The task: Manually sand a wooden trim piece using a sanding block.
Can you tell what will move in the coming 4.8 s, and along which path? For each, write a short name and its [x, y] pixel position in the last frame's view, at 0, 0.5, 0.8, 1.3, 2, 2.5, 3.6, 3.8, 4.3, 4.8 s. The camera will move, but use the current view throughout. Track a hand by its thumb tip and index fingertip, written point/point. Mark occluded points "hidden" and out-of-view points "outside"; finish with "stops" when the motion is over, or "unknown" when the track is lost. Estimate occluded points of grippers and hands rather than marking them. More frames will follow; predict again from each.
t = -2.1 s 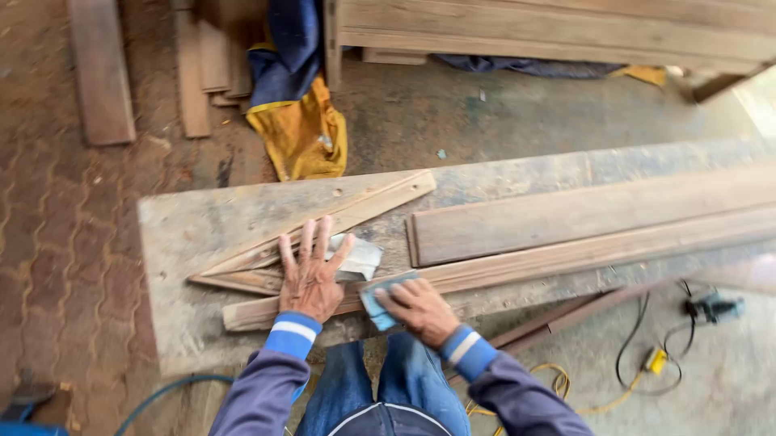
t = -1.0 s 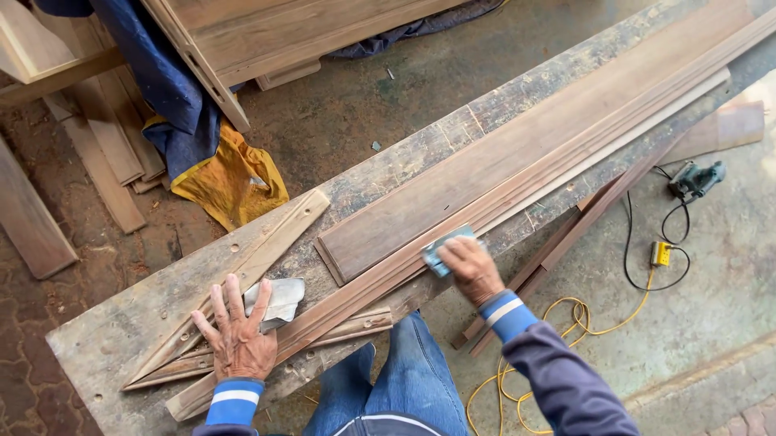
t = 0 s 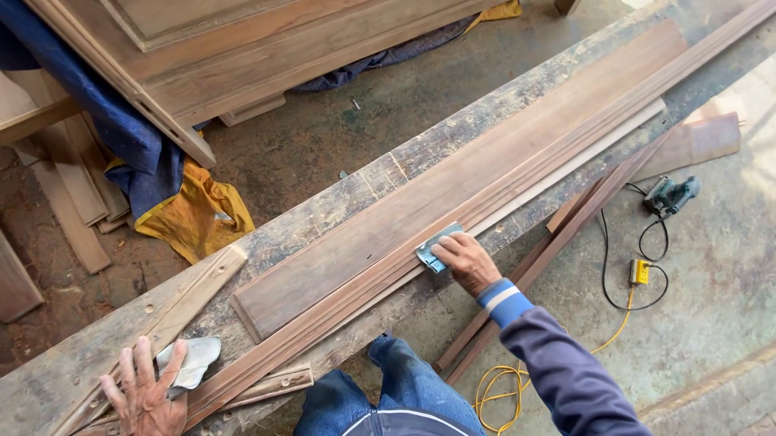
blue sanding block: [436, 248] [432, 254] [445, 241] [446, 239] [462, 237] [465, 233] [474, 222] [432, 253] [403, 276] [416, 267]
left hand: [187, 386]/[181, 348] [189, 392]/[180, 347] [183, 383]/[177, 348] [177, 383]/[173, 351] [184, 384]/[177, 351] [165, 365]/[178, 353] [183, 308]/[197, 294] [184, 310]/[196, 296] [143, 347]/[153, 332] [155, 373]/[171, 358]
right hand: [441, 258]/[431, 249] [441, 260]/[431, 257] [455, 243]/[443, 240] [453, 241]/[442, 239] [469, 246]/[468, 232] [457, 248]/[458, 233] [470, 230]/[474, 221] [449, 249]/[451, 242] [420, 272]/[422, 261] [429, 266]/[430, 258]

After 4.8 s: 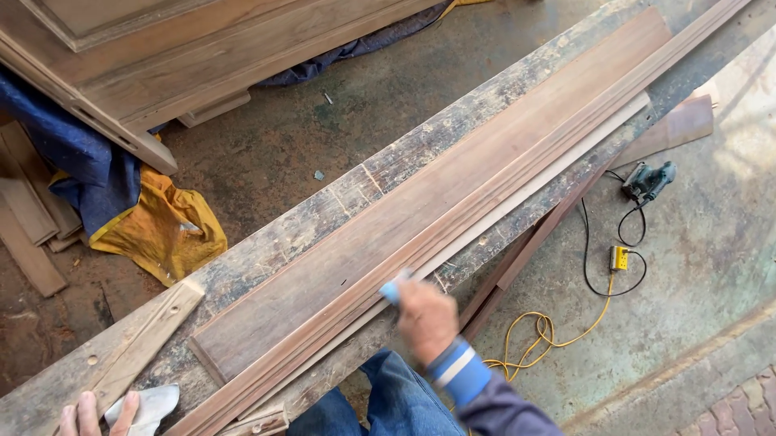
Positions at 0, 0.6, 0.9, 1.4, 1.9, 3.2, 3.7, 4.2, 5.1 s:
blue sanding block: [395, 288] [407, 272] [360, 311] [368, 304] [363, 302] [346, 325] [360, 317] [380, 299] [432, 255]
grey folded sandpaper: [150, 408] [150, 408] [150, 408] [150, 408] [150, 408] [305, 374] [307, 374] [307, 374] [315, 364]
long grooved wooden trim: [473, 207] [470, 212] [459, 218] [447, 230] [443, 227] [468, 209] [470, 208] [471, 210] [482, 199]
left hand: [117, 409]/[133, 392] [114, 409]/[136, 392] [134, 408]/[141, 388] [117, 399]/[137, 389] [149, 421]/[140, 386] [278, 374]/[305, 337] [283, 375]/[307, 338] [286, 377]/[307, 338] [292, 365]/[304, 341]
right hand: [409, 287]/[410, 277] [404, 283]/[407, 281] [371, 315]/[367, 303] [369, 308]/[375, 302] [366, 311]/[370, 294] [361, 315]/[366, 306] [371, 310]/[374, 295] [390, 300]/[392, 296] [442, 254]/[444, 249]

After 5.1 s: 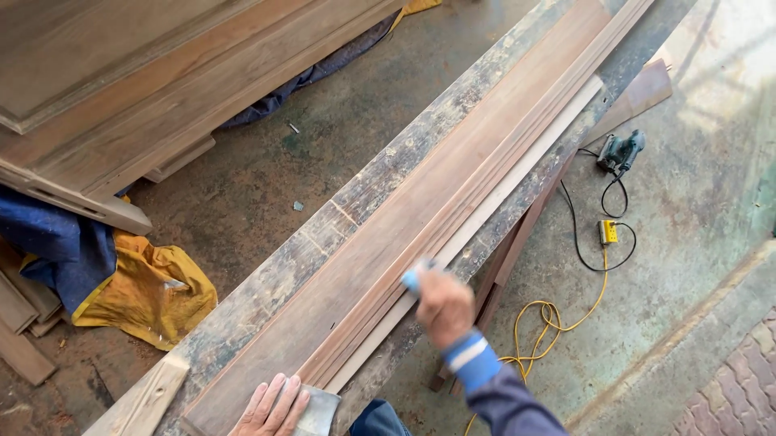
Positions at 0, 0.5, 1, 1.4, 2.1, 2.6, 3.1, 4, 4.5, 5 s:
blue sanding block: [417, 276] [448, 232] [424, 265] [426, 264] [447, 172] [445, 173] [440, 178] [408, 284] [417, 265] [413, 278]
grey folded sandpaper: [316, 412] [320, 409] [319, 410] [318, 418] [381, 362] [379, 352] [398, 328] hidden hidden [316, 422]
long grooved wooden trim: [458, 208] [469, 196] [469, 196] [468, 197] [491, 170] [492, 168] [484, 173] hidden hidden [472, 201]
left hand: [293, 416]/[302, 389] [295, 417]/[304, 391] [294, 419]/[304, 392] [293, 422]/[304, 393] [362, 364]/[369, 329] [370, 355]/[372, 315] [377, 341]/[389, 294] unknown
right hand: [427, 274]/[428, 268] [446, 240]/[450, 245] [424, 278]/[426, 273] [421, 275]/[426, 276] [456, 186]/[447, 168] [456, 187]/[446, 171] [452, 194]/[439, 175] [411, 283]/[410, 268] [423, 274]/[418, 257] [417, 278]/[415, 261]

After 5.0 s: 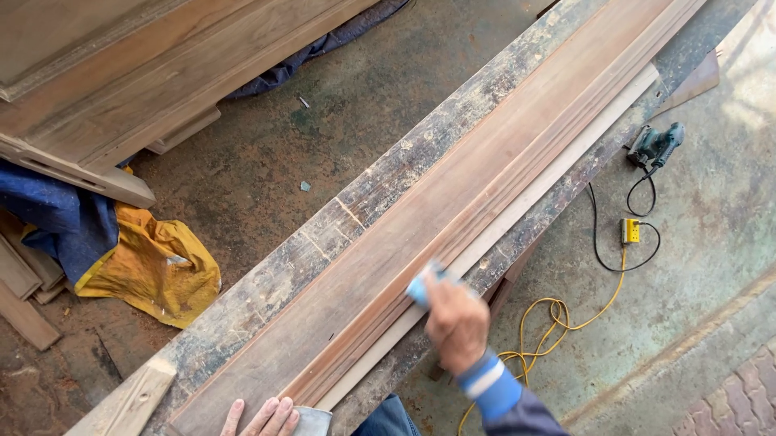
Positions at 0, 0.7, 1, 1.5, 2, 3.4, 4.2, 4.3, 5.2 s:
blue sanding block: [424, 285] [431, 269] [441, 261] [392, 306] [356, 361] [397, 320] [451, 249] [436, 254] [421, 271]
grey folded sandpaper: [312, 423] [309, 423] [309, 427] [302, 433] outside outside [303, 429] [303, 429] outside
long grooved wooden trim: [492, 199] [491, 196] [490, 198] [490, 196] [472, 218] [467, 225] [472, 217] [472, 212] [469, 238]
left hand: [286, 434]/[293, 411] [284, 435]/[292, 409] outside/[292, 409] outside/[292, 405] outside/[295, 405] outside/[287, 417] outside/[289, 411] outside/[289, 411] outside/[284, 422]
right hand: [429, 285]/[428, 267] [426, 276]/[434, 262] [432, 273]/[439, 263] [394, 313]/[400, 293] [367, 364]/[363, 343] [399, 316]/[406, 301] [450, 257]/[455, 242] [442, 262]/[447, 253] [426, 270]/[433, 273]

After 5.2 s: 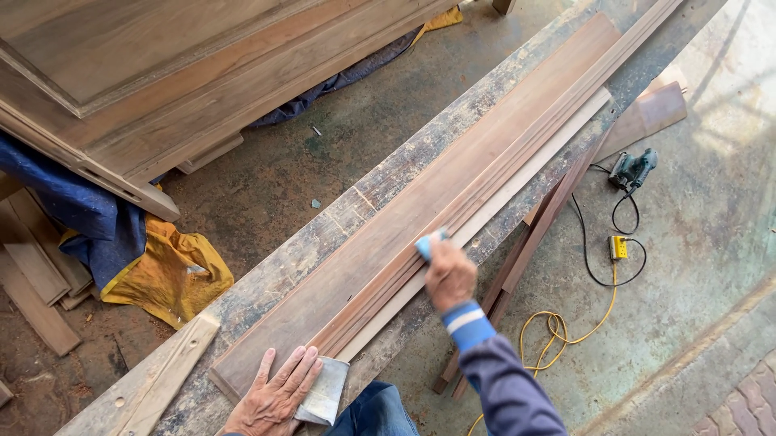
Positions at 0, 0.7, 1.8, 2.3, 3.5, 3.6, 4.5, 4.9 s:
blue sanding block: [429, 245] [451, 244] [469, 227] [455, 241] [382, 308] [404, 284] [411, 276] [405, 283]
grey folded sandpaper: [323, 390] [384, 323] [381, 324] [383, 325] [328, 373] [326, 374] stops
long grooved wooden trim: [468, 212] [495, 195] [497, 191] [496, 187] [472, 204] [467, 207] [457, 213] [457, 213]
left hand: [308, 406]/[318, 361] [362, 340]/[377, 297] [372, 341]/[376, 299] [371, 338]/[375, 297] [308, 387]/[323, 344] [309, 388]/[321, 345] [302, 382]/[318, 342] [303, 383]/[319, 341]
right hand: [433, 244]/[439, 246] [457, 251]/[455, 238] [475, 238]/[467, 221] [470, 240]/[457, 227] [400, 316]/[385, 297] [415, 294]/[408, 278] [423, 280]/[424, 276] [409, 287]/[412, 277]

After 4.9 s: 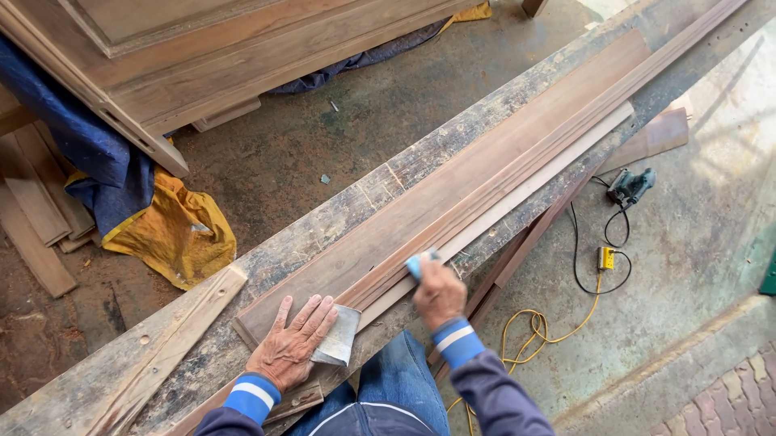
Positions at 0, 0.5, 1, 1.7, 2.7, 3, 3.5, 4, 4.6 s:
blue sanding block: [421, 264] [395, 283] [406, 275] [381, 299] [356, 316] [350, 316] [346, 323] [377, 297] [439, 239]
grey folded sandpaper: [337, 335] [335, 334] [336, 336] [336, 336] [308, 362] stops
left hand: [315, 347]/[336, 308] [313, 347]/[335, 308] [312, 347]/[335, 308] [316, 350]/[336, 307] [290, 373]/[308, 333] [289, 373]/[311, 331] [292, 375]/[307, 333] [291, 376]/[307, 334] [297, 371]/[312, 330]
right hand: [425, 268]/[428, 259] [413, 280]/[414, 281] [410, 285]/[409, 271] [388, 305]/[389, 293] [364, 324]/[359, 304] [356, 323]/[357, 309] [355, 330]/[347, 310] [389, 304]/[381, 287] [446, 249]/[445, 234]

